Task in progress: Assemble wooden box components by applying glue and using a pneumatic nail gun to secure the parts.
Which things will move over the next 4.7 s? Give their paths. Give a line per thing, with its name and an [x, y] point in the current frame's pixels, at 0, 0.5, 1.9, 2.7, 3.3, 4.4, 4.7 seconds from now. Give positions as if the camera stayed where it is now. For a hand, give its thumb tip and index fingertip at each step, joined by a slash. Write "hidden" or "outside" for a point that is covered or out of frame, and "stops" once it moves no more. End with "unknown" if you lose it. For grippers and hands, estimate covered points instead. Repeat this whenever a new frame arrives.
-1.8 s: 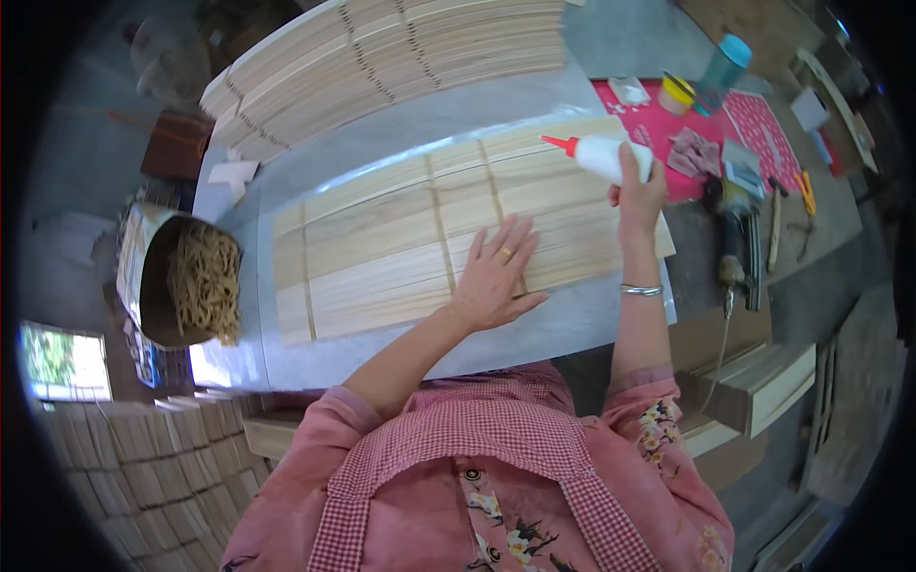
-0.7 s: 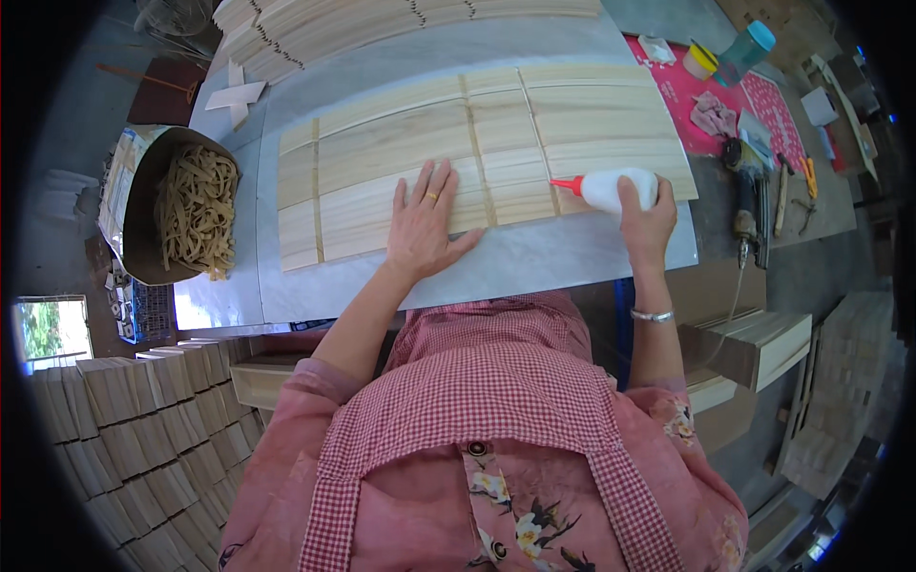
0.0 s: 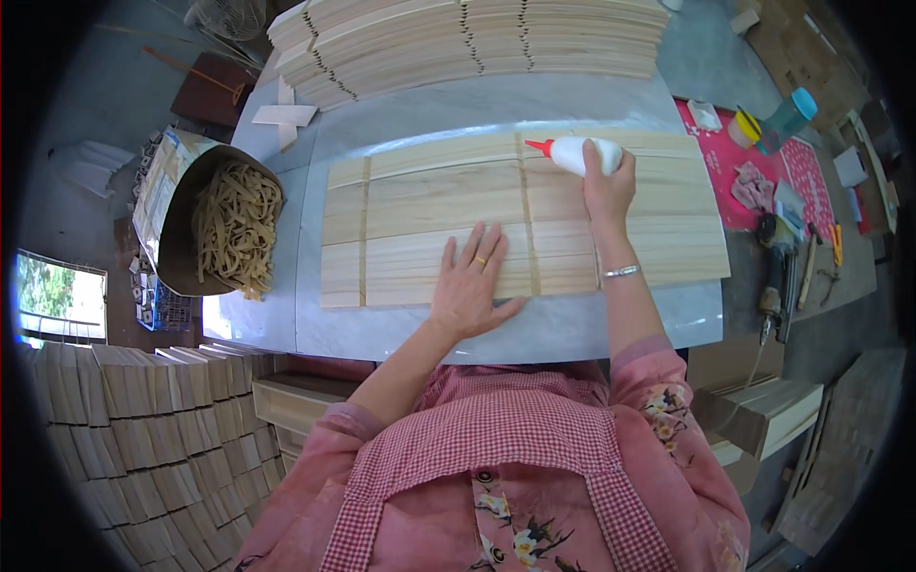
white glue bottle with red nozzle: [580, 156] [575, 171] [405, 154] [384, 227] [375, 300] [302, 248] [493, 164]
left hand: [520, 296]/[500, 236] [517, 301]/[500, 239] [360, 202]/[350, 180] [357, 225]/[351, 200] [361, 228]/[352, 203] [289, 255]/[277, 235] [272, 270]/[264, 248]
right hand: [589, 147]/[608, 153] [586, 164]/[608, 165] [420, 145]/[448, 138] [405, 214]/[431, 195] [406, 279]/[424, 253] [334, 219]/[335, 192] [545, 166]/[560, 140]

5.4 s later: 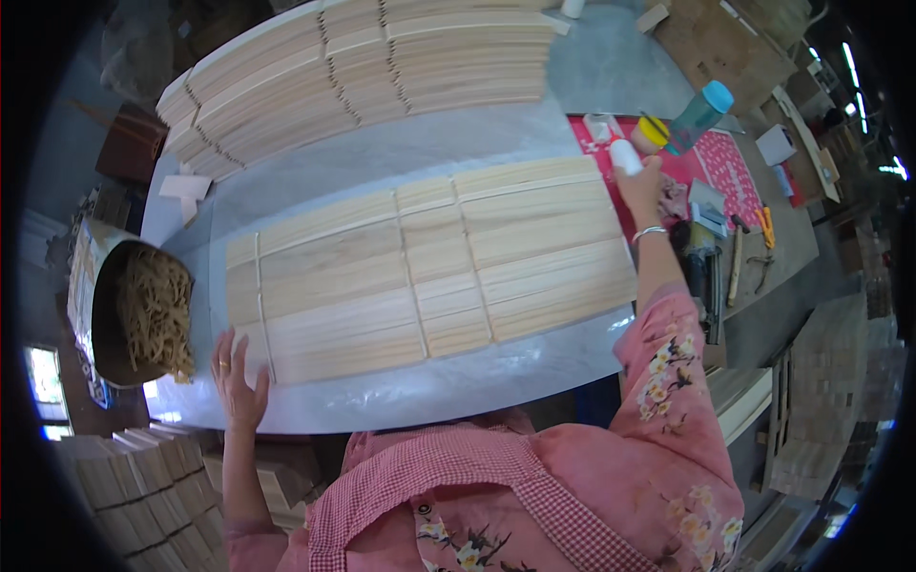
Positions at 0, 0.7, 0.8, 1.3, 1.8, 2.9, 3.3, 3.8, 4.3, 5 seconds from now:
pink rag: [673, 194] [646, 201] [644, 175] [653, 188] [665, 198] stops
grooved wooden box-side strip: [441, 352] [441, 352] [441, 352] [441, 352] [441, 352] [429, 297] [416, 256] [383, 338] stops
left hand: [257, 377]/[241, 346] [327, 393]/[308, 348] unknown
right hand: [615, 168]/[637, 164] [644, 188]/[644, 179] [639, 168]/[637, 161] [649, 183]/[643, 179] [557, 322]/[551, 290] [572, 277]/[566, 260] [531, 251]/[531, 240] [426, 355]/[428, 344] [413, 373]/[416, 364] [419, 370]/[417, 360]

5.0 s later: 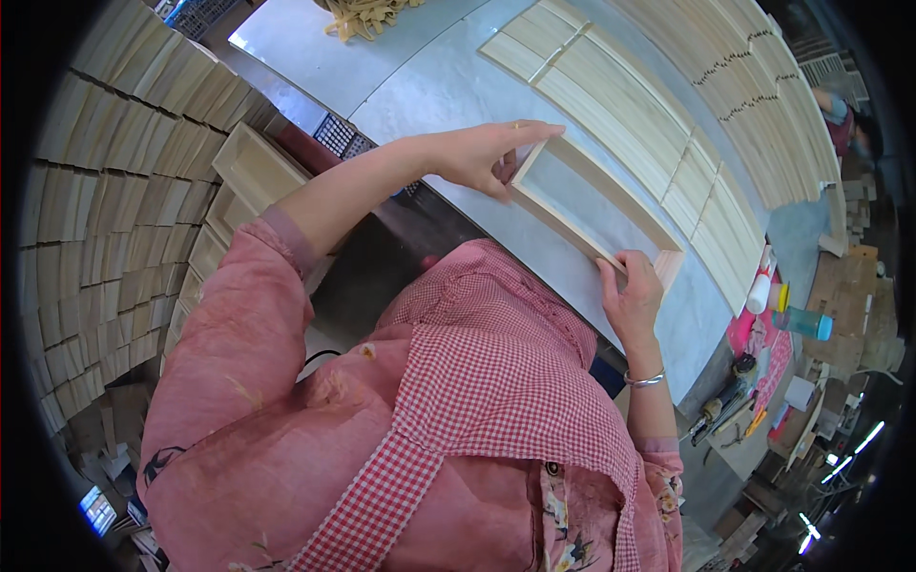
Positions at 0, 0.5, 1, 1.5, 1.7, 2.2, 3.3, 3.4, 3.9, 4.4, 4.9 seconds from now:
grooved wooden box-side strip: [594, 213] [604, 217] [578, 218] [566, 212] [563, 206] [587, 210] [600, 213] [595, 213] [584, 212] [586, 223] [588, 227]
tan rubber band: hidden hidden hidden [387, 44] [426, 17] [612, 19] [557, 154] [555, 175] [574, 243] [574, 255] [574, 255]
tan rubber band: hidden hidden hidden hidden [427, 58] [554, 98] stops
left hand: [508, 195]/[560, 130] [514, 197]/[564, 135] [520, 206]/[540, 179] [516, 206]/[548, 168] [511, 205]/[560, 150] [503, 201]/[562, 138] [503, 190]/[542, 123] [504, 192]/[543, 124] [490, 191]/[529, 119] [496, 183]/[532, 135] [504, 167]/[511, 160]
right hand: [603, 264]/[615, 257] [535, 219]/[516, 190] [411, 68]/[393, 47] [409, 51]/[413, 49] outside [633, 12]/[634, 15] [497, 205]/[515, 204] [493, 232]/[506, 227] [663, 303]/[685, 275] [638, 305]/[658, 277] [640, 309]/[656, 283]

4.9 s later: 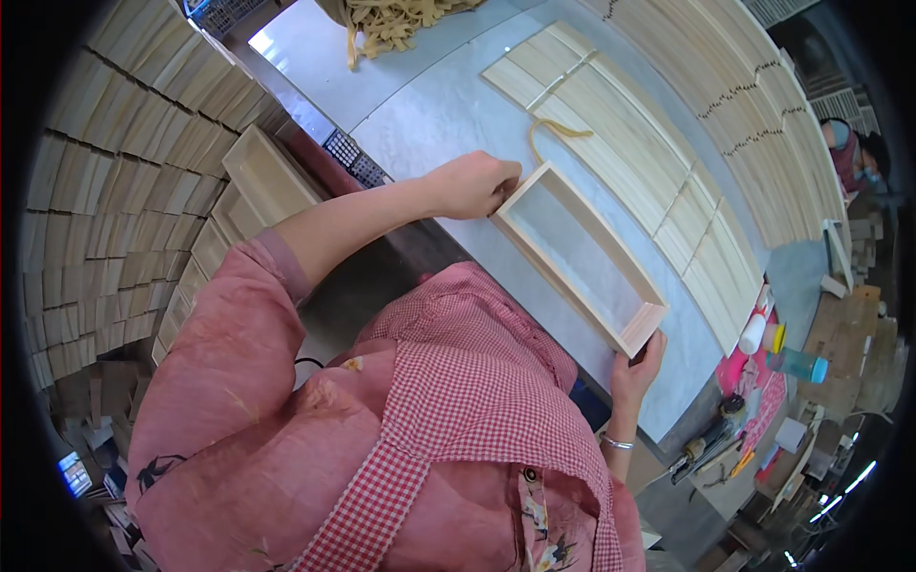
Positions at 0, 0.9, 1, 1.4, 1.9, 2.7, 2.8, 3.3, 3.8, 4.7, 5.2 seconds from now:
white glue bottle with red nozzle: [753, 332] [753, 332] [753, 332] [753, 332] [753, 332] [787, 353] [799, 364] [639, 303] [603, 278] [637, 241] [682, 306]
grooved wooden box-side strip: [580, 259] [574, 256] [571, 253] [580, 262] [573, 261] [574, 253] [583, 251] [586, 247] [599, 252] [597, 260] [603, 261]
left hand: [498, 195]/[507, 188] [458, 109]/[462, 95] [480, 185]/[484, 176] [477, 206]/[481, 199] [457, 200]/[460, 194] [518, 266]/[541, 257] [532, 262]/[552, 257] [564, 329]/[594, 317] [566, 332]/[586, 318] [563, 335]/[578, 318] [559, 338]/[569, 322]
right hand: [626, 345]/[644, 320] [632, 346]/[642, 333] [635, 351]/[638, 339] [615, 352]/[617, 350] [615, 350]/[619, 347] [776, 344]/[784, 360] [786, 357]/[792, 372] [653, 314]/[675, 299] [606, 285]/[640, 264] [635, 241]/[673, 233] [681, 305]/[709, 303]

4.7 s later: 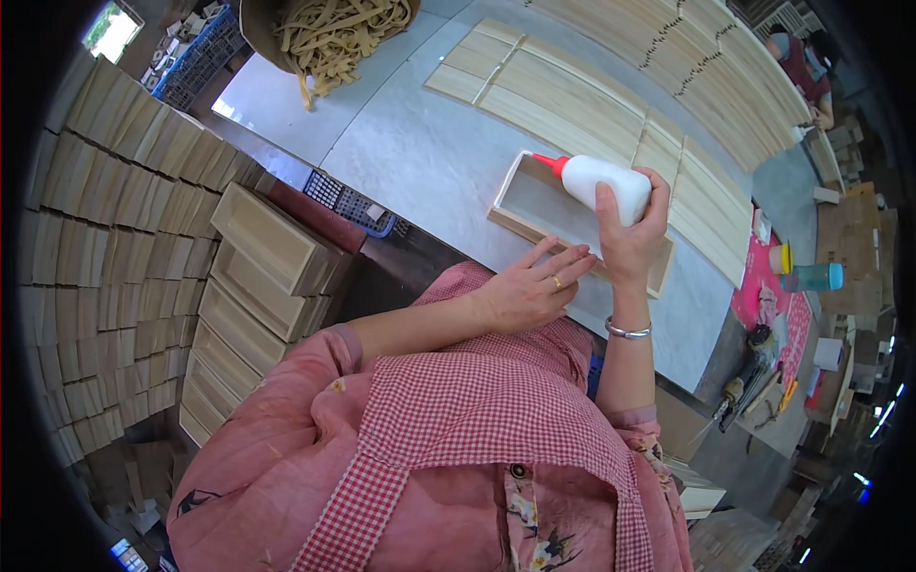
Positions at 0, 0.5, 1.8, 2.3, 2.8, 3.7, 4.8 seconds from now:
white glue bottle with red nozzle: [601, 186] [667, 239] [694, 328] [571, 243] [645, 294] [714, 344] [763, 273]
left hand: [563, 303]/[573, 283] [560, 307]/[565, 289] [558, 307]/[564, 286] [554, 315]/[564, 288] [557, 314]/[568, 285] [552, 312]/[558, 279] [525, 308]/[542, 279]
right hand: [601, 189]/[636, 171] [668, 239]/[696, 231] [695, 330]/[716, 322] [575, 248]/[609, 227] [650, 296]/[677, 285] [721, 349]/[736, 348] [699, 486]/[689, 507]

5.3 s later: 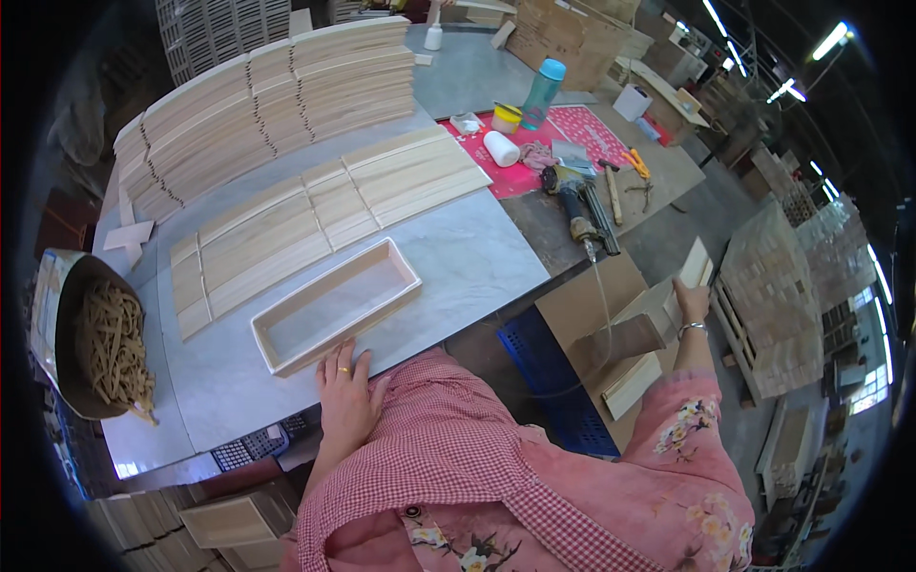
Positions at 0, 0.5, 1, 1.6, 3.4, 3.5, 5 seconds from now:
grooved wooden box-side strip: [336, 306] [302, 342] [332, 345] [332, 345] [347, 303] [351, 302] [349, 331]
thin wooden panel with dark streak: [684, 280] [349, 296] [314, 315] [316, 314] [342, 300] [345, 299] [338, 311]
pneumatic nail gun: [580, 204] [580, 204] [580, 204] [580, 204] [580, 204] [580, 204] [505, 273]
left hand: [383, 380]/[366, 356] [297, 396]/[278, 387] [285, 375]/[271, 367] [283, 377]/[275, 373] [390, 315]/[369, 294] [390, 315]/[369, 294] [412, 292]/[392, 271]
right hand: [673, 280]/[692, 286] [429, 297]/[381, 241] [382, 297]/[327, 265] [379, 302]/[327, 277] [389, 259]/[391, 256] [389, 259]/[391, 256] [486, 291]/[495, 292]

